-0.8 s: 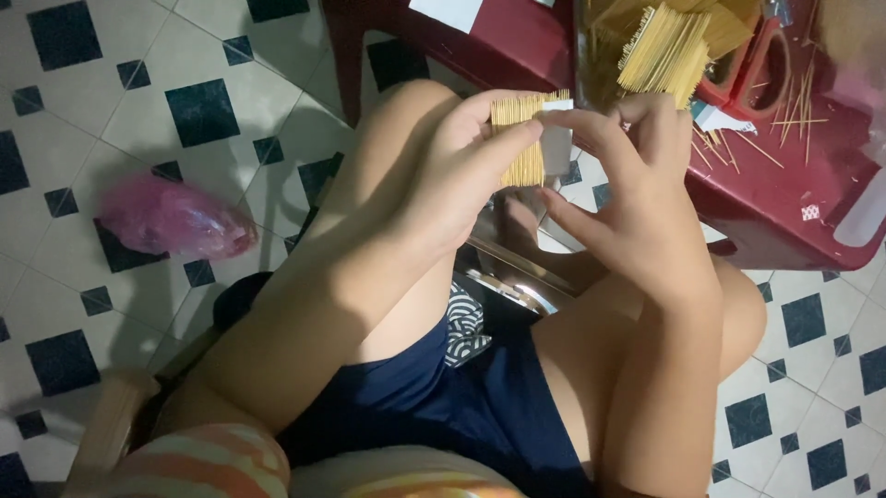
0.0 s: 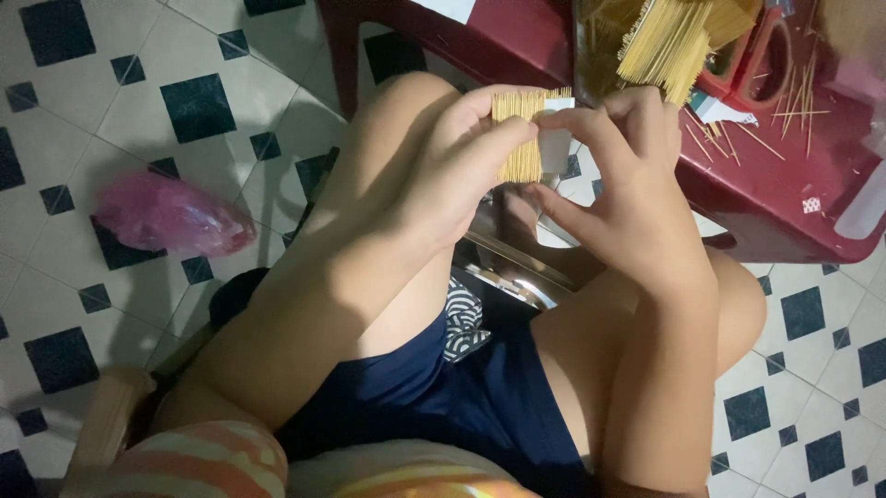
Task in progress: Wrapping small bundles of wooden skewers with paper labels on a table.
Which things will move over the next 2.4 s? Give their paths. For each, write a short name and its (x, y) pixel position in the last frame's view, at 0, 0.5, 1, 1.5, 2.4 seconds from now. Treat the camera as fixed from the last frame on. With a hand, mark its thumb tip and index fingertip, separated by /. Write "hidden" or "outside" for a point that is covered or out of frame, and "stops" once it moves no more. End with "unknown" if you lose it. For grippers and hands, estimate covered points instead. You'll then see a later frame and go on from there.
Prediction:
white card with a row of wooden skewers: (529, 134) (536, 131) (534, 138) (530, 127) (516, 107)
left hand: (528, 123)/(549, 100) (552, 136)/(560, 109) (546, 135)/(552, 115) (538, 125)/(538, 88) (521, 103)/(522, 68)
right hand: (523, 183)/(546, 123) (852, 94)/(855, 96) (831, 117)/(823, 90) (867, 91)/(873, 103) (585, 125)/(591, 122)

